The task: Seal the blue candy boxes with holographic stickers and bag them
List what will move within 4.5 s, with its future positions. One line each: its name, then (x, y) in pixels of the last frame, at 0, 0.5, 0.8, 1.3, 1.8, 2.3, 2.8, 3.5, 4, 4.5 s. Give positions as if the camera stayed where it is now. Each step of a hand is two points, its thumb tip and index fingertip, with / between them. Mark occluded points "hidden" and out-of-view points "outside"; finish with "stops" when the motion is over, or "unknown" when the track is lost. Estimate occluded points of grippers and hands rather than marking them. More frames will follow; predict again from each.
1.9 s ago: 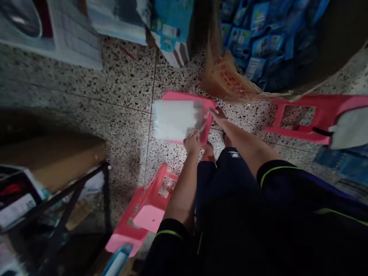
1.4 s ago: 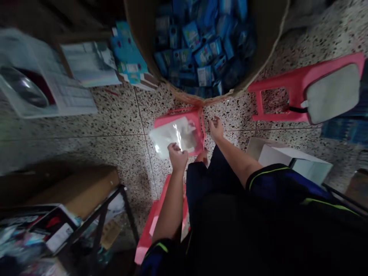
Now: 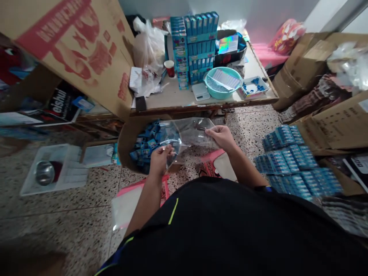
clear plastic bag: (187, 138) (175, 119) (163, 102) (150, 107) (130, 139) (117, 150) (126, 145) (126, 130) (148, 106) (164, 100)
left hand: (170, 145)/(171, 151) (153, 118)/(153, 121) (168, 112)/(164, 106) (145, 113)/(143, 111) (134, 140)/(131, 136) (146, 147)/(143, 144) (154, 135)/(155, 134) (163, 133)/(164, 132) (135, 105)/(139, 109) (150, 96)/(155, 97)

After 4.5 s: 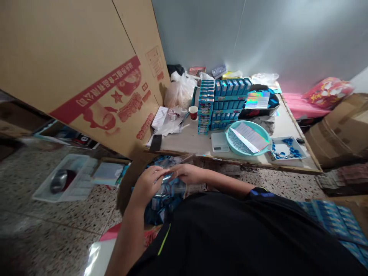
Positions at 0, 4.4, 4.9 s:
clear plastic bag: (178, 178) (104, 153) (124, 139)
tray of blue candy boxes: (232, 87) (155, 191) (156, 185)
left hand: (163, 175)/(169, 171) (78, 156)/(96, 147) (111, 147)/(121, 128)
right hand: (176, 179)/(168, 185) (173, 188)/(161, 187) (170, 158)/(158, 158)

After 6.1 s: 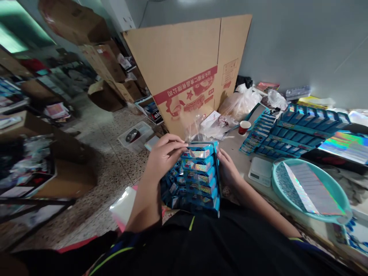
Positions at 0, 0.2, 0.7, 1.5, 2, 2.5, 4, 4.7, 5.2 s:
clear plastic bag: (198, 132) (197, 127) (189, 126) (202, 131) (203, 137) (205, 141) (206, 149) (181, 152) (159, 153)
tray of blue candy boxes: (201, 177) (199, 178) (199, 179) (203, 192) (202, 190) (207, 190) (211, 192) (202, 200) (182, 199)
left hand: (185, 149)/(189, 147) (185, 149)/(186, 149) (184, 151)/(185, 152) (193, 160)/(190, 156) (184, 156)/(184, 159) (194, 157)/(192, 155) (202, 162)/(199, 154) (178, 176)/(177, 173) (153, 177)/(154, 177)
right hand: (216, 153)/(213, 155) (212, 150)/(214, 153) (209, 152)/(209, 137) (209, 163)/(210, 154) stops

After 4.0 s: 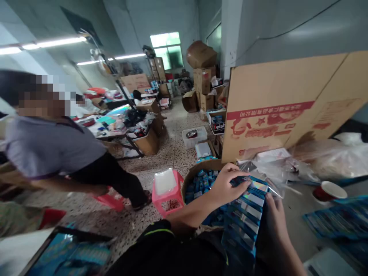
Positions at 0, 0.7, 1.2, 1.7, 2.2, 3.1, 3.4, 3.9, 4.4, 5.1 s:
clear plastic bag: (260, 176) (231, 164) (213, 154) (203, 150) (202, 147) (224, 146) (227, 147) (230, 153) (240, 151) (245, 151)
tray of blue candy boxes: (244, 221) (229, 220) (212, 203) (204, 199) (203, 196) (213, 191) (215, 193) (217, 196) (224, 201) (232, 206)
left hand: (249, 185)/(250, 176) (219, 182)/(220, 179) (201, 168)/(201, 169) (193, 168)/(192, 168) (192, 161)/(193, 164) (206, 159)/(208, 160) (210, 157)/(211, 158) (218, 158)/(218, 162) (215, 163)/(219, 162) (233, 173)/(231, 173)

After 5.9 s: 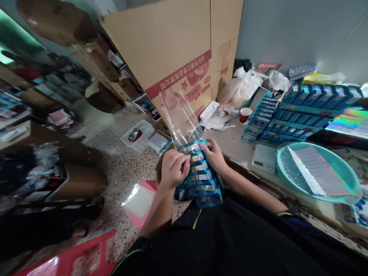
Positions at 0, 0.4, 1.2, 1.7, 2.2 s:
clear plastic bag: (183, 119) (183, 126) (192, 138) (197, 148) (195, 159)
tray of blue candy boxes: (201, 173) (200, 176) (204, 177) (205, 181) (203, 178)
left hand: (187, 159)/(190, 158) (186, 162)/(175, 149) (189, 166)/(191, 159) (188, 176)/(189, 174) (187, 184)/(190, 176)
right hand: (199, 143)/(201, 142) (202, 144)/(203, 140) (209, 150)/(207, 145) (215, 161)/(216, 151) (213, 168)/(209, 159)

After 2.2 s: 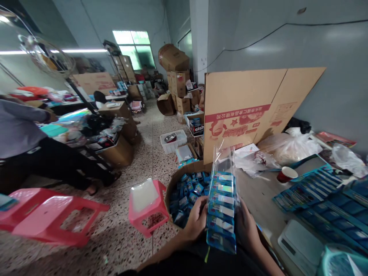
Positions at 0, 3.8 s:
clear plastic bag: (223, 186) (238, 217)
tray of blue candy boxes: (222, 211) (237, 224)
left hand: (207, 205)/(212, 200) (224, 208)/(231, 215)
right hand: (236, 208)/(234, 196) (255, 273)/(252, 239)

